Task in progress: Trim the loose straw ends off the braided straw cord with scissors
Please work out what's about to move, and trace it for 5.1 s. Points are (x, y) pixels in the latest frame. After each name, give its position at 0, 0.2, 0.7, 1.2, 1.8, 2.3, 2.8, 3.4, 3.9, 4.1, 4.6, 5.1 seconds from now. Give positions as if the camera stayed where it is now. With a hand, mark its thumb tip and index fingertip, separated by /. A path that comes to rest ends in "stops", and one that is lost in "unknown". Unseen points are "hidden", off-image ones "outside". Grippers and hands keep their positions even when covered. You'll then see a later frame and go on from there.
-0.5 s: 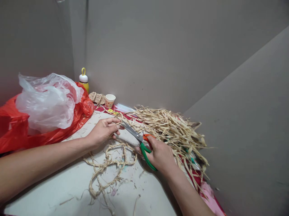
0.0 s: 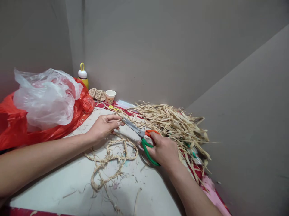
scissors with orange and green handles: (143, 135) (142, 135) (144, 136) (144, 140) (129, 146) (129, 146) (130, 145) (130, 145) (154, 132) (152, 131) (192, 128) (233, 126)
braided straw cord: (110, 157) (110, 157) (110, 157) (107, 160) (100, 157) (101, 158) (102, 157) (102, 157) (109, 158) (114, 172) (115, 165) (143, 175)
left hand: (123, 124)/(123, 120) (123, 123)/(122, 120) (123, 122)/(119, 120) (120, 116)/(117, 118) (111, 115)/(112, 115) (113, 120)/(114, 118) (115, 122)/(115, 122) (115, 124)/(116, 123) (125, 127)/(124, 128) (133, 144)/(136, 148) (125, 127)/(125, 129) (155, 136)/(159, 121)
right hand: (143, 141)/(149, 140) (142, 142)/(149, 141) (141, 142)/(146, 141) (144, 147)/(141, 157) (134, 145)/(123, 166) (133, 144)/(122, 165) (134, 143)/(126, 166) (133, 143)/(127, 164) (140, 137)/(135, 144) (140, 136)/(136, 141) (163, 132)/(166, 134) (195, 126)/(190, 129)

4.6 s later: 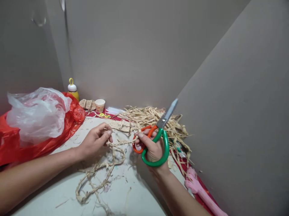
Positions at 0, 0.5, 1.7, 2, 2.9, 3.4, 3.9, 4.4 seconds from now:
scissors with orange and green handles: (159, 127) (182, 122) (144, 128) (142, 126) (138, 130) stops
braided straw cord: (103, 167) (123, 169) (94, 165) (97, 166) (98, 160) (99, 163) stops
left hand: (111, 132)/(111, 135) (130, 137)/(134, 124) (125, 118)/(125, 117) (127, 122)/(129, 120) (120, 117)/(121, 113) (123, 119)/(122, 116) (121, 117)/(120, 115) (123, 118)/(123, 112)
right hand: (139, 133)/(144, 134) (156, 125)/(157, 127) (140, 132)/(145, 131) (141, 131)/(145, 129) (138, 136)/(143, 131) (138, 136)/(142, 131) (138, 136)/(141, 132) (138, 134)/(143, 131)

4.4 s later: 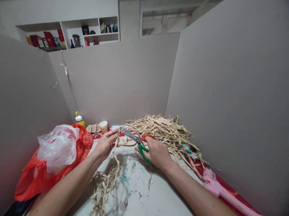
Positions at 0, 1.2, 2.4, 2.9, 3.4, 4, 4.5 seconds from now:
scissors with orange and green handles: (139, 142) (142, 139) (147, 134) (143, 139) (146, 135) (138, 142) (138, 142)
braided straw cord: (108, 180) (109, 181) (117, 186) (118, 187) (115, 183) stops
left hand: (120, 135)/(120, 130) (122, 136)/(122, 130) (123, 138)/(126, 133) (134, 154)/(132, 155) (123, 138)/(124, 136) (119, 133)/(119, 131) (119, 133)/(118, 131)
right hand: (140, 146)/(144, 142) (142, 144)/(147, 141) (138, 143)/(142, 141) (140, 152)/(139, 147) (142, 142)/(147, 142) (139, 149)/(142, 144) (140, 149)/(142, 142)

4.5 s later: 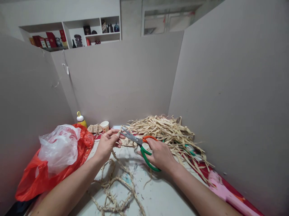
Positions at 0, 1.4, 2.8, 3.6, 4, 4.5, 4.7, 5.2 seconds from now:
scissors with orange and green handles: (140, 143) (150, 136) (146, 141) (145, 143) (143, 145) (143, 145) (142, 147) (144, 145)
braided straw cord: (115, 185) (124, 194) (114, 185) (114, 188) stops
left hand: (121, 134)/(120, 132) (137, 149)/(140, 150) (124, 141)/(123, 140) (122, 138)/(121, 140) (121, 138)/(122, 135) stops
right hand: (142, 150)/(144, 143) (139, 143)/(145, 140) (146, 147)/(150, 145) (145, 149)/(149, 143) (144, 151)/(147, 145) (144, 151)/(147, 146) stops

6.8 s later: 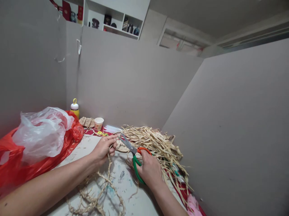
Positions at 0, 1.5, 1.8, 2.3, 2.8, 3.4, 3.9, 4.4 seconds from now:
scissors with orange and green handles: (135, 152) (148, 152) (149, 152) (159, 145) (156, 146) (156, 147) (161, 146) (153, 146)
braided straw cord: (99, 192) (103, 196) (105, 202) (102, 199) (105, 201) (107, 201) (108, 199) (106, 202)
left hand: (118, 140)/(120, 136) (124, 144)/(122, 144) (133, 159)/(134, 162) (136, 166)/(134, 166) (137, 166)/(138, 171) (136, 163)/(138, 167) (136, 164)/(136, 159) (133, 157)/(134, 156)
right hand: (133, 158)/(139, 154) (140, 153)/(144, 155) (135, 154)/(141, 154) (144, 150)/(148, 150) (142, 155)/(143, 151) (141, 153)/(144, 153) (146, 150)/(149, 150) (142, 149)/(145, 153)

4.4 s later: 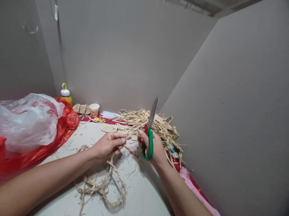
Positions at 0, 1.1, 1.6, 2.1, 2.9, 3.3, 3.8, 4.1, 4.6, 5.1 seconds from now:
scissors with orange and green handles: (149, 128) (132, 136) (134, 135) (132, 136) (132, 136) (133, 135) (132, 137) (133, 136) (142, 131) (149, 130)
braided straw cord: (102, 183) (102, 168) (101, 168) (101, 167) (101, 165) (102, 166) (102, 167) (102, 166) (105, 170) (110, 178)
left hand: (129, 140)/(130, 139) (116, 127)/(116, 121) (116, 128)/(116, 122) (116, 127)/(116, 122) (114, 123)/(116, 121) (116, 125)/(117, 123) (114, 126)/(115, 122) (113, 125)/(114, 121) (126, 141)/(126, 129) (131, 145)/(130, 149)
right hand: (138, 132)/(141, 135) (133, 140)/(137, 138) (133, 140)/(138, 137) (133, 140)/(138, 138) (131, 141)/(137, 139) (132, 140)/(138, 137) (132, 140)/(138, 140) (131, 141)/(138, 141) (130, 138)/(132, 138) (134, 135)/(136, 138)

